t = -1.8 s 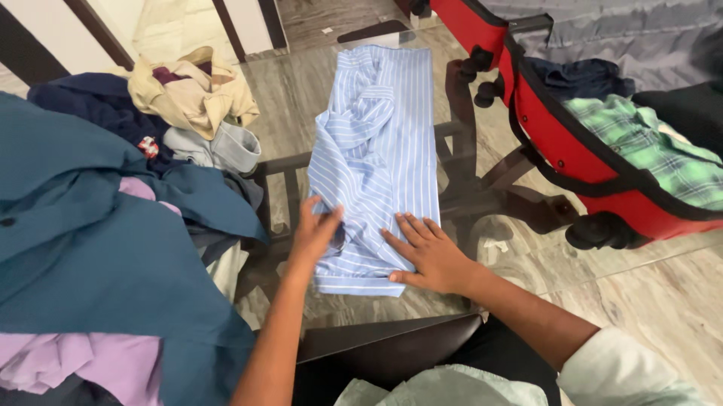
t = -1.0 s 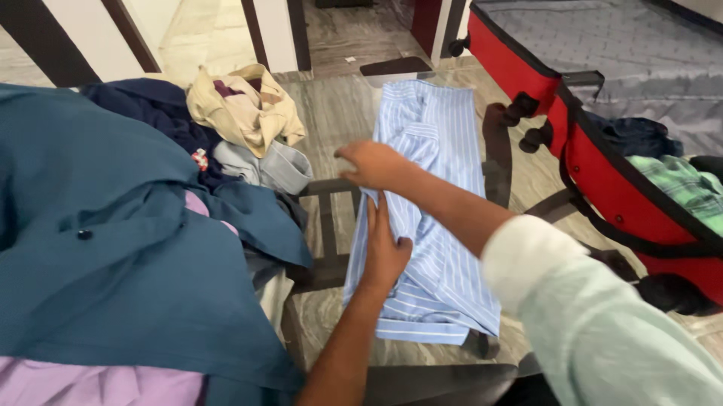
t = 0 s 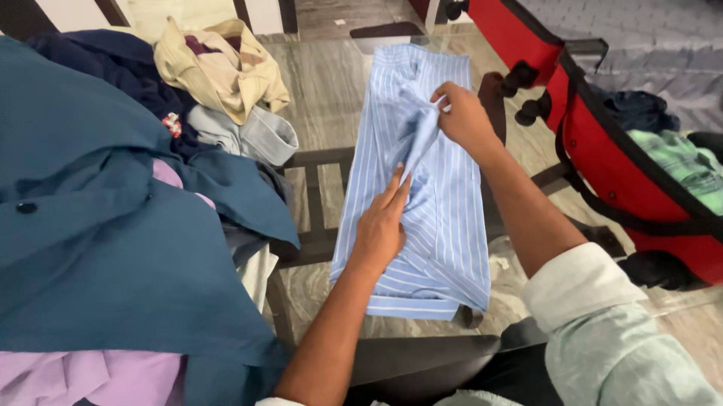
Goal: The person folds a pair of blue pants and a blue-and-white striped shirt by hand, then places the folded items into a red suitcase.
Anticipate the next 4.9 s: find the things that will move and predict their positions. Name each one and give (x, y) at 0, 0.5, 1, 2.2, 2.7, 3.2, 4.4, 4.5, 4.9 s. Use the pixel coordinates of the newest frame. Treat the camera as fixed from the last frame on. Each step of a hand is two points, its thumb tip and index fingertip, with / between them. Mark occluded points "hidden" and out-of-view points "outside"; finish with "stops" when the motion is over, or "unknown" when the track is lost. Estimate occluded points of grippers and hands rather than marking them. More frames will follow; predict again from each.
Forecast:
left hand: (390, 222)/(408, 176) (405, 231)/(425, 193) (403, 237)/(435, 201) (409, 218)/(403, 194) (365, 157)/(360, 164) (354, 154)/(350, 146) (433, 204)/(407, 165) stops
right hand: (438, 103)/(435, 91) (395, 140)/(392, 129) (419, 65)/(435, 69) (449, 92)/(462, 90) (396, 259)/(396, 236) (402, 270)/(396, 260) (452, 69)/(467, 48) (449, 74)/(457, 52) (437, 83)/(441, 65)

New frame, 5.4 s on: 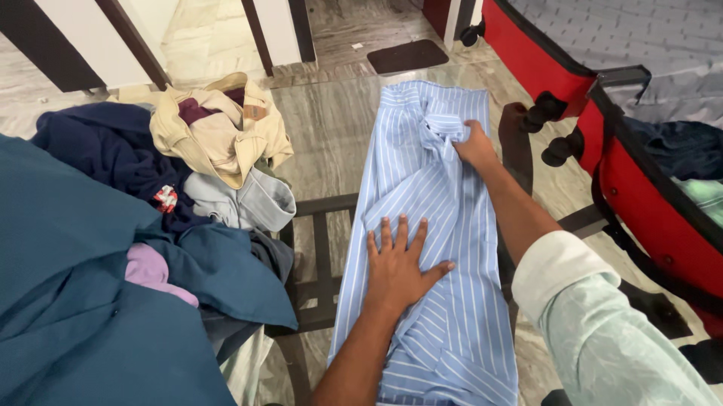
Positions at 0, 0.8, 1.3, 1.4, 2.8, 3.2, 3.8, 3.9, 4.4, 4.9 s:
blue-and-white striped shirt: (429, 239) (431, 240) (426, 234) (427, 235) (413, 254) (414, 248) (417, 247) (421, 237) (418, 244) (426, 252)
left hand: (452, 267)/(421, 221) (455, 266)/(413, 216) (451, 259)/(396, 211) (455, 266)/(410, 215) (358, 206)/(353, 204) (363, 226)/(349, 211) (356, 228)/(349, 219) (355, 221)/(348, 213) (344, 215)/(344, 214) (384, 236)/(377, 211)
right hand: (454, 138)/(469, 123) (483, 119)/(477, 105) (456, 78)/(454, 72) (459, 116)/(453, 105) (423, 252)/(429, 210) (419, 257)/(424, 217) (420, 275)/(426, 259) (407, 290)/(416, 276) (416, 312)/(407, 302) (420, 342)/(411, 313)

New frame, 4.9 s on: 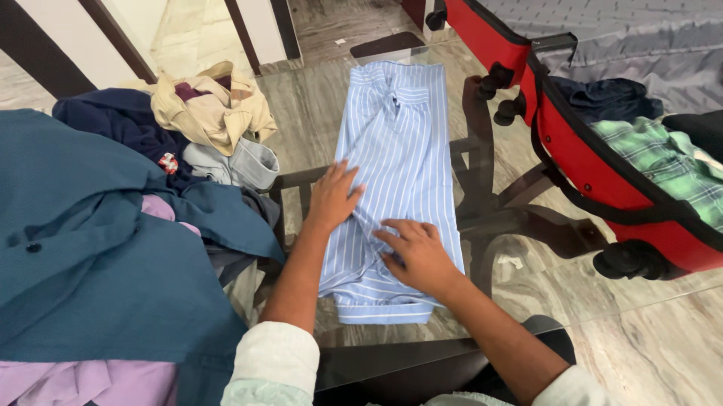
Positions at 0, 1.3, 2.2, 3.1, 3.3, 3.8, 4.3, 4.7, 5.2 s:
blue-and-white striped shirt: (393, 194) (400, 208) stops
left hand: (360, 189)/(352, 168) (377, 282)/(366, 244) (352, 213)/(342, 198) (349, 212)/(334, 195) (350, 213)/(335, 196) (378, 231)/(353, 199) (383, 269)/(366, 228) (384, 277)/(368, 236) (389, 218)/(375, 186)
right hand: (386, 260)/(378, 237) (424, 299)/(417, 260) (425, 266)/(410, 259) (422, 269)/(413, 261) (424, 267)/(414, 259) (423, 266)/(408, 252) (418, 257)/(411, 239) (410, 269)/(402, 247) (422, 197)/(421, 180)

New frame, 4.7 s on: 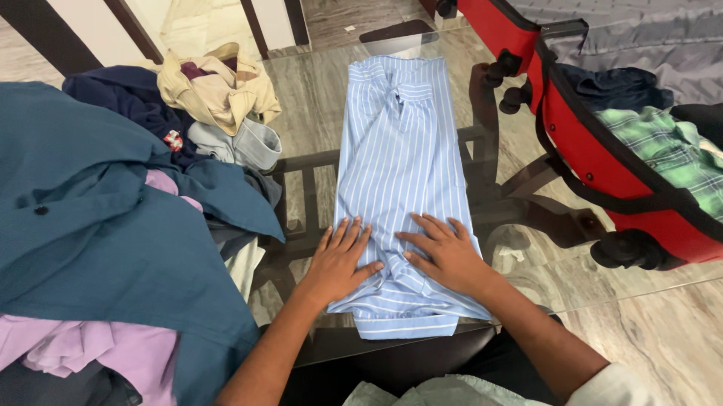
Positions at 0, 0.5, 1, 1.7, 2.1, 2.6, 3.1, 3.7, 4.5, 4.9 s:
blue-and-white striped shirt: (401, 197) (402, 198) (401, 210) (397, 190) (400, 187) (400, 183) (400, 179) (401, 183) (396, 182) (394, 197)
left hand: (381, 266)/(366, 226) (388, 208)/(375, 176) (354, 144)/(344, 133) (341, 103)/(331, 96) (342, 103)/(342, 92) (344, 104)/(350, 88) (338, 103)/(343, 92) (338, 80)/(348, 75) (381, 115)/(380, 84) (369, 133)/(368, 111)
right hand: (406, 259)/(400, 237) (421, 188)/(421, 171) (429, 117)/(448, 99) (431, 85)/(433, 74) (436, 81)/(435, 74) (436, 81)/(441, 62) (450, 60)/(438, 67) (424, 97)/(420, 87) (431, 74)/(433, 79) (413, 113)/(416, 96)

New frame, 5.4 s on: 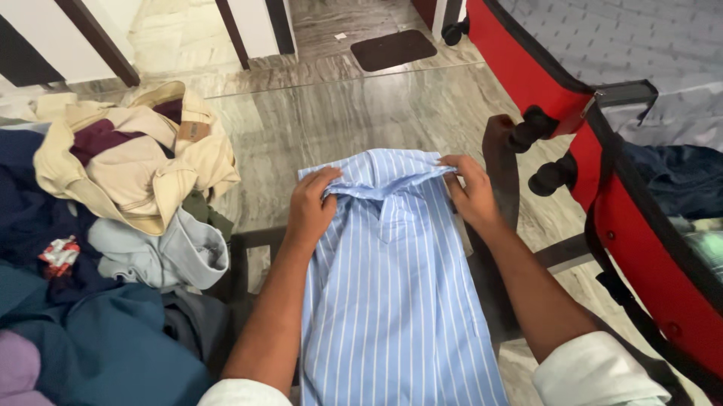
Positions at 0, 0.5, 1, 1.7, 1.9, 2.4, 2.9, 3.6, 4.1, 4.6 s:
blue-and-white striped shirt: (392, 293) (393, 296) (390, 294) (390, 295) (390, 294) (387, 294) (390, 296) (388, 297) (386, 297) (385, 310)
left hand: (330, 193)/(340, 174) (341, 196)/(353, 175) (330, 189)/(346, 173) (351, 209)/(347, 192) (346, 207)/(350, 192) (357, 204)/(340, 208) (371, 214)/(370, 179) (311, 178)/(293, 172) (304, 193)/(292, 157) (302, 205)/(301, 178)
right hand: (448, 177)/(442, 164) (428, 191)/(417, 176) (431, 195)/(414, 178) (418, 208)/(417, 193) (403, 214)/(393, 199) (396, 213)/(399, 206) (397, 215)/(379, 190) (423, 185)/(445, 162) (437, 187)/(442, 151) (436, 206)/(432, 189)

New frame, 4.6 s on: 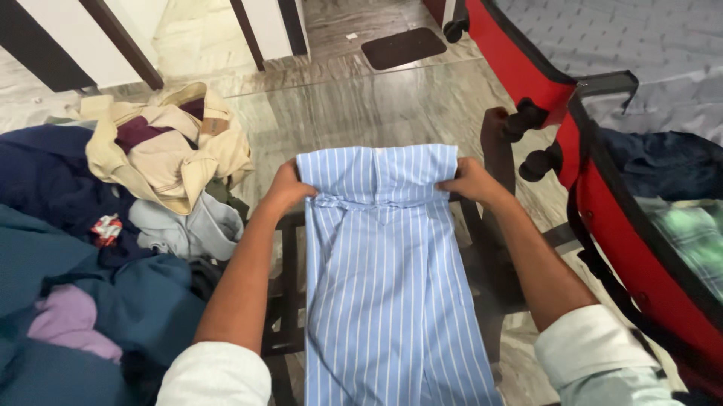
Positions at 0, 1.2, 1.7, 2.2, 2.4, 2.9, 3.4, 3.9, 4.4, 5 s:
blue-and-white striped shirt: (391, 288) (404, 328) (405, 329) (409, 333) (408, 329) (406, 327) (404, 326) (409, 332) (417, 374) (413, 387)
left hand: (314, 191)/(313, 167) (337, 224)/(321, 194) (326, 208)/(319, 193) (339, 211)/(339, 189) (351, 221)/(346, 195) (323, 214)/(312, 201) (327, 243)/(310, 198) (325, 246)/(320, 221) (311, 299)/(326, 284) (330, 253)/(321, 259)
right hand: (437, 191)/(434, 176) (397, 232)/(397, 198) (387, 245)/(393, 202) (426, 229)/(449, 194) (468, 196)/(476, 178) (448, 217)/(462, 189) (448, 239)/(449, 186) (453, 241)/(453, 219) (486, 280)/(478, 269) (418, 308)/(425, 269)

